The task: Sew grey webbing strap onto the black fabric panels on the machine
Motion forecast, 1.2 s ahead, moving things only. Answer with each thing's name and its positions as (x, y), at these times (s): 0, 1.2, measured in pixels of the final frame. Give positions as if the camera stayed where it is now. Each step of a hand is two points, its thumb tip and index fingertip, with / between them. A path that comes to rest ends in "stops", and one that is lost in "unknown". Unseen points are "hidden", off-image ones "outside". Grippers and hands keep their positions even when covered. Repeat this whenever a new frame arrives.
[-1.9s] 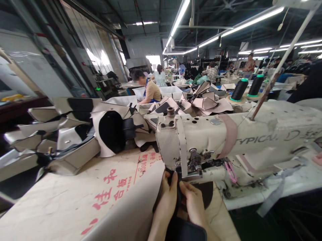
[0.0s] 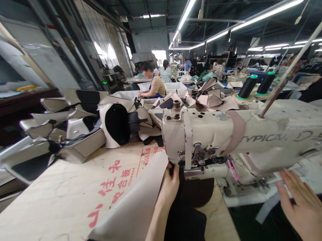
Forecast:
right hand: (279, 188)/(287, 172) (182, 181)/(184, 194)

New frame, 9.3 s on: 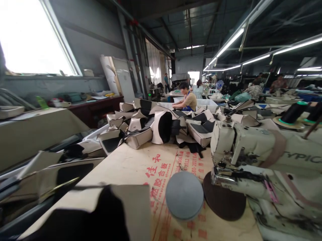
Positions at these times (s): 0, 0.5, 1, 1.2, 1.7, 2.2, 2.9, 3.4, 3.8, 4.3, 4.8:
beige and black fabric bag panel with buckle strap: hidden (152, 206) (199, 206) (210, 212) (217, 218) (219, 222) (216, 213) (221, 209) (211, 208) (212, 212) (208, 205)

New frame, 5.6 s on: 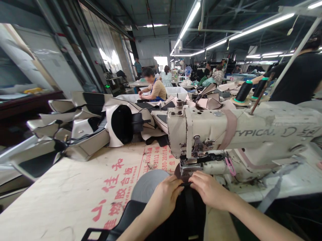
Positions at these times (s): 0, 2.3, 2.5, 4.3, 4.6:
beige and black fabric bag panel with buckle strap: (169, 218) (140, 198) (142, 196) (140, 184) (141, 186)
left hand: (182, 186)/(188, 189) (184, 180)/(179, 175) (180, 165)/(174, 162) (174, 163)/(177, 169) (174, 162)/(177, 169)
right hand: (192, 185)/(188, 186) (181, 174)/(179, 174) (180, 173)/(179, 172) (181, 167)/(178, 172) unknown

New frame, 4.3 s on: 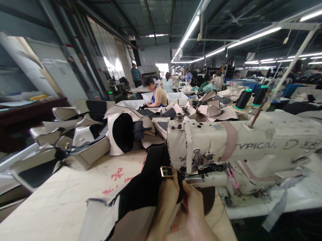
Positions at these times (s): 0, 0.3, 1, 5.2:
beige and black fabric bag panel with buckle strap: (141, 197) (142, 199) (141, 202) (95, 223)
left hand: (175, 174)/(179, 180) (176, 173)/(179, 181) (180, 175)/(179, 180) (125, 221)/(136, 198)

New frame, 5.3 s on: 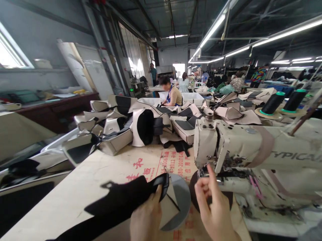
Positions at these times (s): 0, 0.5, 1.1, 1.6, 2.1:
beige and black fabric bag panel with buckle strap: (123, 208) (127, 210) (133, 208) (105, 202) (153, 171)
left hand: (151, 204)/(159, 186) (153, 206)/(161, 188) (158, 203)/(166, 187) (136, 214)/(150, 195) (174, 174)/(183, 163)
right hand: (202, 192)/(207, 171) (202, 180)/(204, 168) (195, 182)/(195, 175) (180, 204)/(174, 188) (199, 170)/(200, 170)

